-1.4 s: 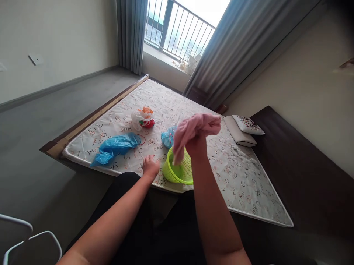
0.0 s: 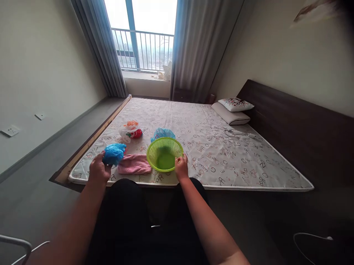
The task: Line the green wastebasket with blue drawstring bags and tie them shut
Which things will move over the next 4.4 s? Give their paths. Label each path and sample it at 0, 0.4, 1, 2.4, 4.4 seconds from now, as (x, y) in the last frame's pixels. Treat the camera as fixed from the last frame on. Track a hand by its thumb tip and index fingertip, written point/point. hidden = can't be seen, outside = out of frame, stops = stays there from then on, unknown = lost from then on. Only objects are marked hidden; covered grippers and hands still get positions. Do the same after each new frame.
green wastebasket: (165, 155) (173, 153) (173, 149) stops
blue bag with red drawstring: hidden hidden (145, 195) (151, 196) (184, 153)
right hand: (175, 159)/(174, 161) (172, 165)/(171, 164) (166, 164)/(166, 164) (145, 184)/(143, 181) (192, 155)/(189, 157)

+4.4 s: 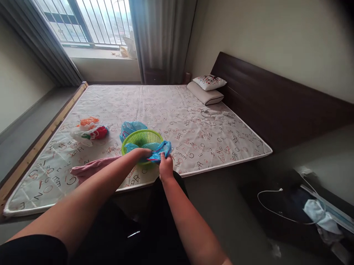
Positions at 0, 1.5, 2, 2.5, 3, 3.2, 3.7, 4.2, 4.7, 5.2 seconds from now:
green wastebasket: (143, 143) (143, 143) (143, 143) (143, 143) (143, 143) (143, 143) (143, 143) (143, 143) (131, 178) (134, 183)
blue bag with red drawstring: (154, 151) (147, 149) (141, 157) (134, 172) (132, 178) (133, 177) (134, 175) (135, 170) (131, 175) (135, 182)
right hand: (163, 151)/(161, 152) (172, 149)/(173, 148) (165, 146)/(167, 148) unknown

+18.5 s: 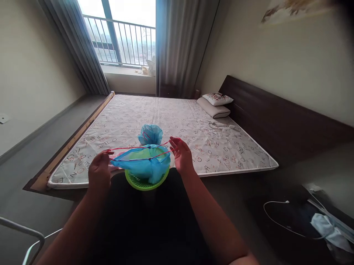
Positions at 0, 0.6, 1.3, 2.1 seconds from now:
blue bag with red drawstring: (145, 163) (144, 165) (144, 174) (153, 169)
right hand: (179, 141)/(175, 140) (134, 152)/(130, 138) (132, 163)/(134, 150) (150, 145)/(153, 136)

